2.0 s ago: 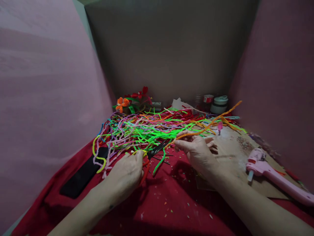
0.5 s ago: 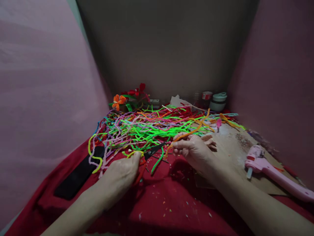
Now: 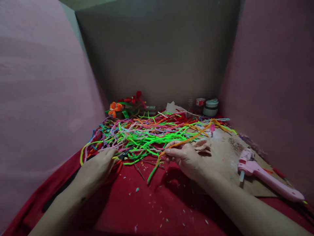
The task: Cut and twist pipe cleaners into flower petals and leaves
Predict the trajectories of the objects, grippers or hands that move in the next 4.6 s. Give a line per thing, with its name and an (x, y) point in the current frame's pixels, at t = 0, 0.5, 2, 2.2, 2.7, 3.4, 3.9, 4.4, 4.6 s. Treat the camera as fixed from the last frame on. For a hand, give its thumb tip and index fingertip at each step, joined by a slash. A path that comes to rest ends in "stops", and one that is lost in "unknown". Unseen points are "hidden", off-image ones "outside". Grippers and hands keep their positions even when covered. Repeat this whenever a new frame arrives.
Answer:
scissors with yellow and red handles: (117, 161) (112, 166) (112, 166) (112, 166) (112, 166) (106, 167) (108, 158) (98, 161) (95, 154)
orange pipe cleaner: (192, 138) (181, 133) (197, 192) (197, 194) (199, 197) (208, 203) (211, 206) (214, 210) (213, 209)
left hand: (119, 158)/(119, 158) (165, 154)/(157, 163) (160, 155)/(162, 152) (159, 155)/(162, 152) (135, 153)/(136, 152) (104, 173)/(109, 161) (112, 161)/(113, 149) (98, 162)/(97, 158) (100, 160)/(99, 154)
right hand: (166, 151)/(168, 151) (181, 130)/(180, 134) (164, 161)/(166, 166) (163, 161)/(169, 166) (162, 161)/(168, 165) (166, 158)/(168, 163) (166, 157)/(166, 162) (166, 158)/(169, 164) (166, 158)/(169, 164)

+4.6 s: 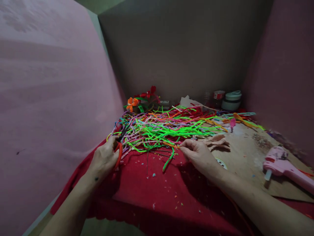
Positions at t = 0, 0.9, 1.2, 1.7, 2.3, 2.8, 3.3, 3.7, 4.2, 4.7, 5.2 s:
scissors with yellow and red handles: (119, 141) (154, 154) (156, 156) (158, 158) (158, 160) (155, 156) (137, 143) (135, 149) stops
orange pipe cleaner: (231, 200) (227, 193) (227, 193) (224, 190) (223, 192) (224, 191) (174, 165) (172, 148) (181, 135) (181, 136) (174, 135)
left hand: (122, 146)/(121, 141) (144, 160)/(153, 151) (148, 160)/(157, 153) (150, 162)/(158, 156) (151, 166)/(159, 160) (145, 161)/(154, 153) (145, 143)/(146, 134) (181, 150)/(184, 150) (185, 133)/(185, 131) (178, 129)/(179, 130) (174, 127)/(176, 130)
right hand: (181, 149)/(184, 154) (183, 145)/(184, 151) (182, 146)/(184, 152) (180, 146)/(183, 152) (180, 148)/(184, 154) (179, 148)/(184, 154) (193, 134)/(194, 135) (193, 130)/(193, 132) (190, 131)/(186, 137) (189, 133)/(185, 137) (181, 142)/(181, 142)

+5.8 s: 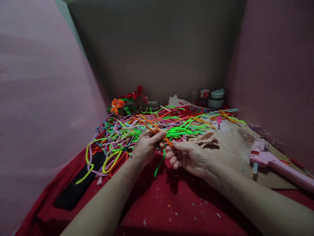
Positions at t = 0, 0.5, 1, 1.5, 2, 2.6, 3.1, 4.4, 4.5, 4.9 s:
orange pipe cleaner: (161, 134) (161, 136) (159, 135) (161, 134) (165, 135) (170, 141) (170, 142) (165, 143) (165, 143) (168, 149)
left hand: (166, 132)/(165, 137) (165, 133)/(162, 137) (165, 134)/(162, 140) (170, 138)/(167, 145) (170, 142)/(171, 143) (170, 147)/(165, 153) (168, 140)/(167, 139) (165, 142)/(160, 149) (166, 144)/(162, 150) (167, 144)/(164, 150)
right hand: (171, 143)/(167, 150) (168, 148)/(165, 154) (168, 148)/(166, 153) (170, 149)/(170, 153) (173, 145)/(173, 149) (171, 152)/(175, 158) (173, 145)/(172, 151) (171, 150)/(168, 151) (173, 147)/(166, 143) (170, 147)/(173, 154)

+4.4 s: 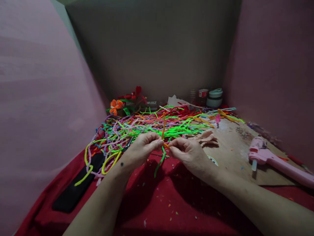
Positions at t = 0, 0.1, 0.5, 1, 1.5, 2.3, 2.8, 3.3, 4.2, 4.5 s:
orange pipe cleaner: (164, 142) (165, 142) (167, 148) (170, 150) (170, 158) (173, 140) (174, 139) (172, 138) (174, 142) (173, 140)
left hand: (165, 142)/(160, 148) (165, 144)/(161, 150) (166, 143)/(163, 150) (169, 145)/(166, 151) (168, 147)/(166, 151) (171, 152)/(168, 156) (172, 150)/(168, 155) (169, 141)/(165, 142) (176, 150)/(172, 151) (167, 138)/(163, 143)
right hand: (171, 149)/(167, 151) (172, 146)/(165, 142) (169, 146)/(173, 153) (169, 151)/(171, 157) (168, 157)/(173, 162) (174, 139)/(177, 144) (174, 138)/(177, 142) (174, 140)/(178, 145) stops

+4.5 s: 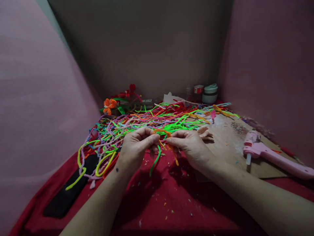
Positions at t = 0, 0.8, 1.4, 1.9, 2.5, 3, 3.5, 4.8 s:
orange pipe cleaner: (167, 138) (169, 143) (168, 143) (169, 143) (171, 137) (172, 138) (170, 140) (175, 141)
left hand: (160, 136)/(157, 141) (171, 150)/(167, 153) (170, 145)/(161, 150) (171, 147)/(165, 152) (173, 146)/(172, 148) (171, 146)/(173, 149) (170, 146)/(171, 151) (167, 150)/(165, 152)
right hand: (167, 140)/(172, 145) (167, 143)/(173, 147) (166, 144)/(171, 150) (167, 143)/(172, 146) (170, 135)/(174, 137) (171, 136)/(175, 137) (170, 138)/(174, 138) (171, 131)/(174, 139)

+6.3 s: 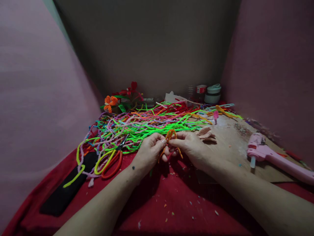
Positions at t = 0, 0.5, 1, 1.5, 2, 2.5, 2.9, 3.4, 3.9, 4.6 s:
orange pipe cleaner: (171, 138) (166, 133) (166, 135) (169, 136) (170, 143) (173, 146) (170, 145) (173, 144) (170, 140) (168, 149)
left hand: (170, 139)/(166, 144) (166, 140)/(164, 141) (167, 143)/(164, 142) (168, 144)/(168, 142) (171, 143)/(173, 146) (163, 151)/(164, 154) (167, 144)/(170, 141) (173, 151)/(169, 157) (170, 143)/(167, 141) (169, 146)/(168, 145)
right hand: (170, 144)/(169, 147) (172, 134)/(174, 135) (171, 140)/(171, 144) (168, 142)/(174, 148) (168, 136)/(172, 141) (169, 137)/(173, 142) (169, 138)/(173, 143) (172, 132)/(176, 143) (167, 140)/(171, 146) (165, 151)/(168, 158)

